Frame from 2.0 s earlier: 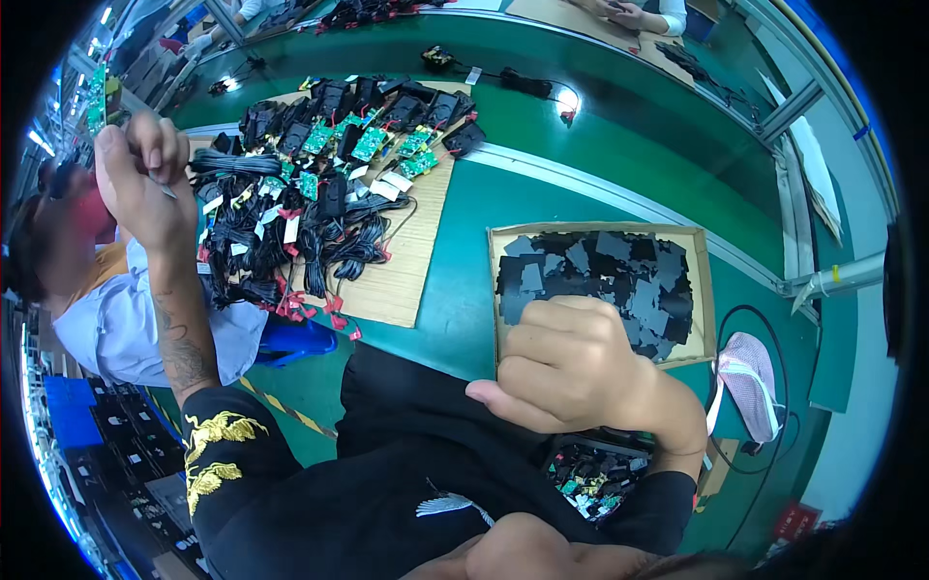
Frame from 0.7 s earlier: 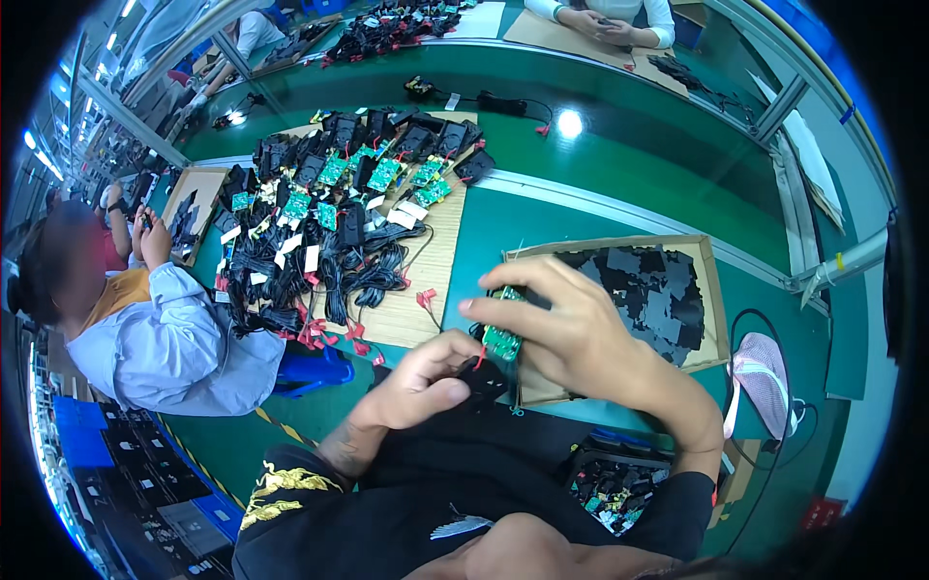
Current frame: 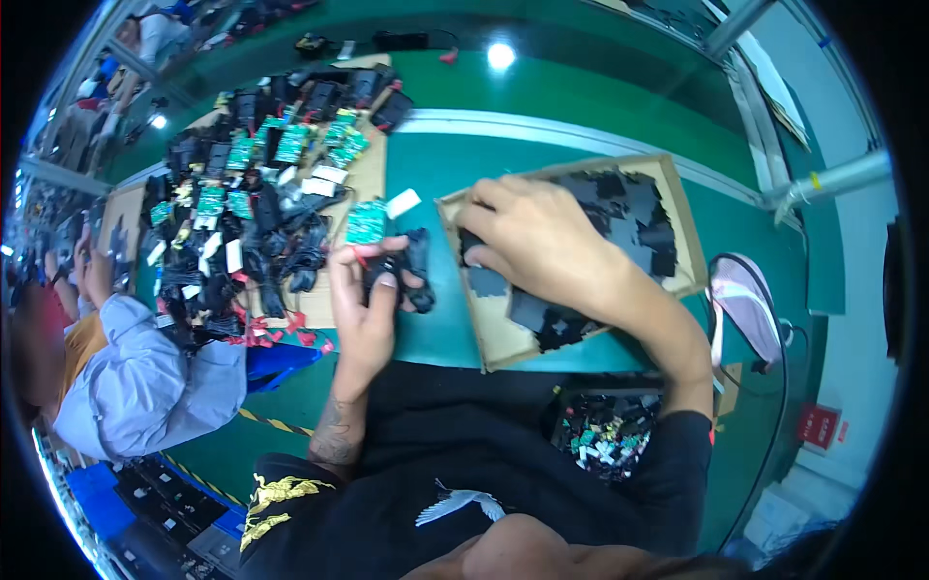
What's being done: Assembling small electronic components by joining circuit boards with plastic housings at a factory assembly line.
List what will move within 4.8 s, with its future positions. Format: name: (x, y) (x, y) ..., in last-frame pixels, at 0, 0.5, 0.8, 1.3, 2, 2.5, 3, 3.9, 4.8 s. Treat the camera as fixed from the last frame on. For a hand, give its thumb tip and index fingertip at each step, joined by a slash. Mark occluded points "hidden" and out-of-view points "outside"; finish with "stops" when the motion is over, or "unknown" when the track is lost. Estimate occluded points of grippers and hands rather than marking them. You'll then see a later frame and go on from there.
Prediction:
black adapter housing with wired circuit board and cable: (377, 261) (421, 265) (417, 259) (437, 253) (424, 261) (417, 271) (413, 277) (412, 298) (391, 283)
thin black insulating sheet: hidden (473, 218) (455, 204) (429, 208) (435, 227) (414, 257) (413, 273) hidden hidden
left hand: (389, 272)/(374, 245) (423, 283)/(420, 258) (428, 277)/(419, 246) (422, 285)/(438, 259) (426, 287)/(417, 259) (445, 302)/(395, 232) (447, 299)/(397, 229) (416, 301)/(435, 279) (377, 270)/(370, 261)
right hand: (484, 257)/(471, 222) (486, 247)/(487, 233) (497, 213)/(480, 193) (480, 216)/(457, 203) (482, 242)/(463, 227) (452, 245)/(437, 234) (437, 262)/(425, 251) (464, 286)/(417, 260) (444, 314)/(411, 266)

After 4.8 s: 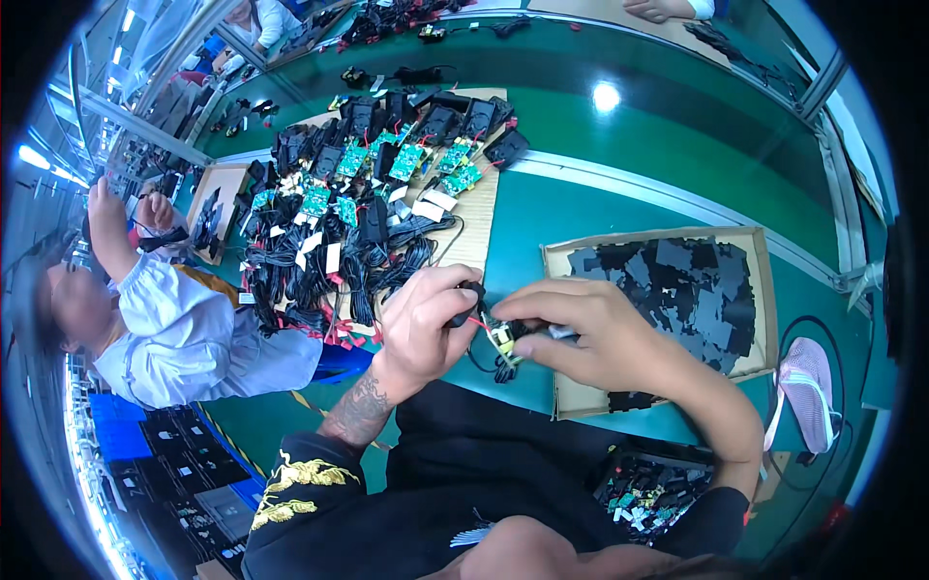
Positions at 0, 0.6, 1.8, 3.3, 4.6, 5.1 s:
black adapter housing with wired circuit board and cable: (482, 316) (494, 278) (506, 292) (501, 317) (514, 308) (518, 307)
left hand: (470, 300)/(466, 292) (483, 270)/(475, 236) (510, 291)/(494, 253) (509, 297)/(486, 285) (526, 312)/(505, 275) (526, 319)/(508, 274)
right hand: (526, 355)/(504, 303) (523, 311)/(519, 267) (517, 326)/(517, 264) (521, 336)/(513, 307) (525, 328)/(526, 296) (529, 325)/(517, 284)

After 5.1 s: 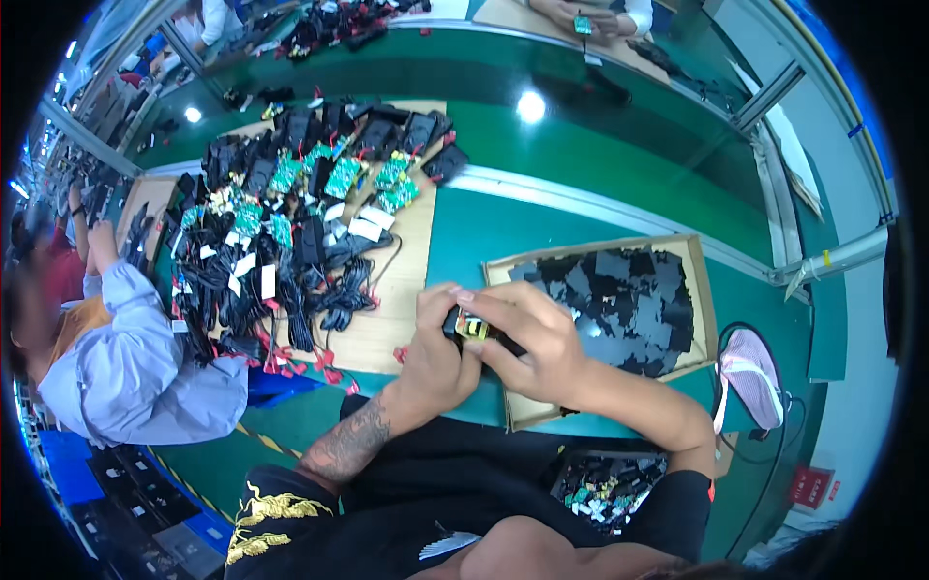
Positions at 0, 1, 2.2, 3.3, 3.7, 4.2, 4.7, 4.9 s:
black adapter housing with wired circuit board and cable: (464, 325) (477, 310) (586, 306) (699, 65) (511, 53) (474, 84) (427, 72) (427, 72)
left hand: (470, 335)/(454, 292) (487, 359)/(448, 287) (434, 286)/(437, 246) (635, 61)/(628, 25) (481, 62)/(463, 47) (446, 73)/(418, 68) (427, 128)/(414, 106) (414, 182)/(398, 160)
right hand: (477, 342)/(465, 303) (476, 339)/(460, 308) (451, 357)/(465, 267) (459, 338)/(461, 280) (457, 335)/(456, 284) (464, 333)/(464, 289) stops

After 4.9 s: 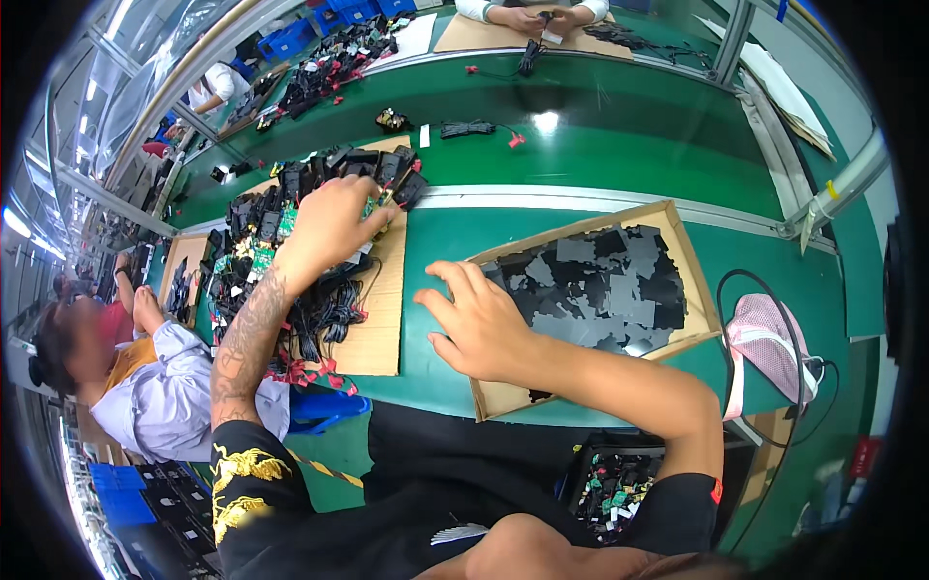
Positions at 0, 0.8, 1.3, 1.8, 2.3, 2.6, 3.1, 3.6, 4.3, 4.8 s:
black adapter housing with wired circuit board and cable: (408, 190) (424, 265) (398, 295) (388, 337) (407, 327) (409, 306) (422, 312) (441, 319) (434, 317) (428, 324)
thin black insulating sheet: hidden hidden hidden hidden hidden hidden (487, 288) (437, 306) (429, 323) (418, 330)
left hand: (384, 213)/(369, 197) (402, 328)/(399, 322) (402, 370)/(404, 359) (380, 350)/(382, 339) (399, 325)/(411, 313) (421, 317)/(412, 289) (438, 330)/(422, 291) (461, 348)/(435, 286) (461, 353)/(435, 285) (448, 356)/(430, 296)
right hand: (438, 336)/(426, 298) (422, 336)/(428, 300) (428, 340)/(415, 310) (424, 340)/(434, 317) (448, 281)/(453, 250) (499, 225)/(497, 213) (494, 298)/(488, 282) (448, 299)/(447, 286) (445, 324)/(446, 311) (444, 326)/(431, 311)

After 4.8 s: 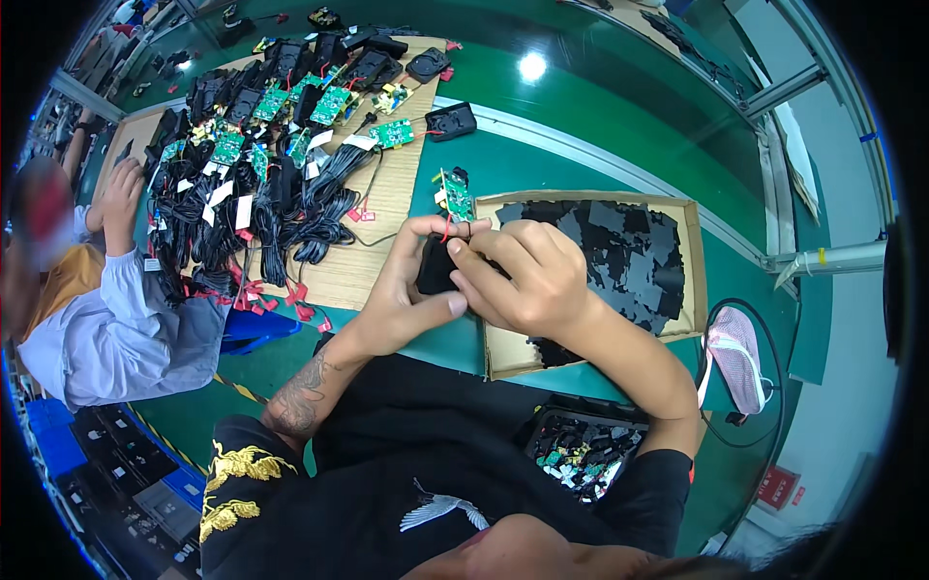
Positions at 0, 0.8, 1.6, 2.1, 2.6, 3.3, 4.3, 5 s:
black adapter housing with wired circuit board and cable: (441, 258) (434, 297) (429, 265) (416, 248) (410, 245) (434, 255) (449, 258) (450, 244)
left hand: (465, 301)/(457, 227) (439, 295)/(458, 285) (403, 262)/(422, 241) (409, 220)/(400, 202) (406, 215)/(395, 195) (412, 216)/(428, 200) (463, 257)/(458, 229) (462, 250)/(446, 204)
right hand: (469, 266)/(463, 247) (466, 299)/(443, 268) (449, 297)/(451, 271) (440, 336)/(450, 235) (440, 341)/(445, 236) (449, 295)/(447, 247) (455, 288)/(467, 242) (455, 275)/(466, 233)

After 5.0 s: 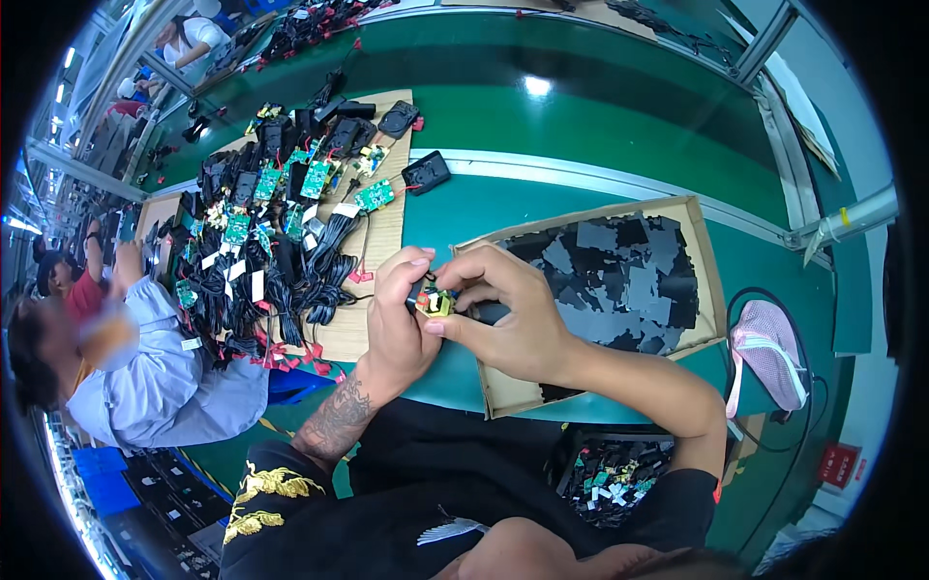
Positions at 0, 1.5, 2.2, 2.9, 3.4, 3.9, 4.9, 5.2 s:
left hand: (449, 299)/(419, 260) (457, 305)/(425, 274) (448, 312)/(409, 296) (448, 318)/(408, 281) (448, 318)/(412, 279) (449, 321)/(414, 287) (454, 316)/(410, 285) (462, 315)/(419, 279)
right hand: (436, 326)/(440, 285) (452, 315)/(449, 284) (446, 335)/(438, 297) (442, 328)/(430, 287) (440, 325)/(427, 280) (442, 328)/(431, 292) (444, 326)/(452, 286) (450, 316)/(457, 289)

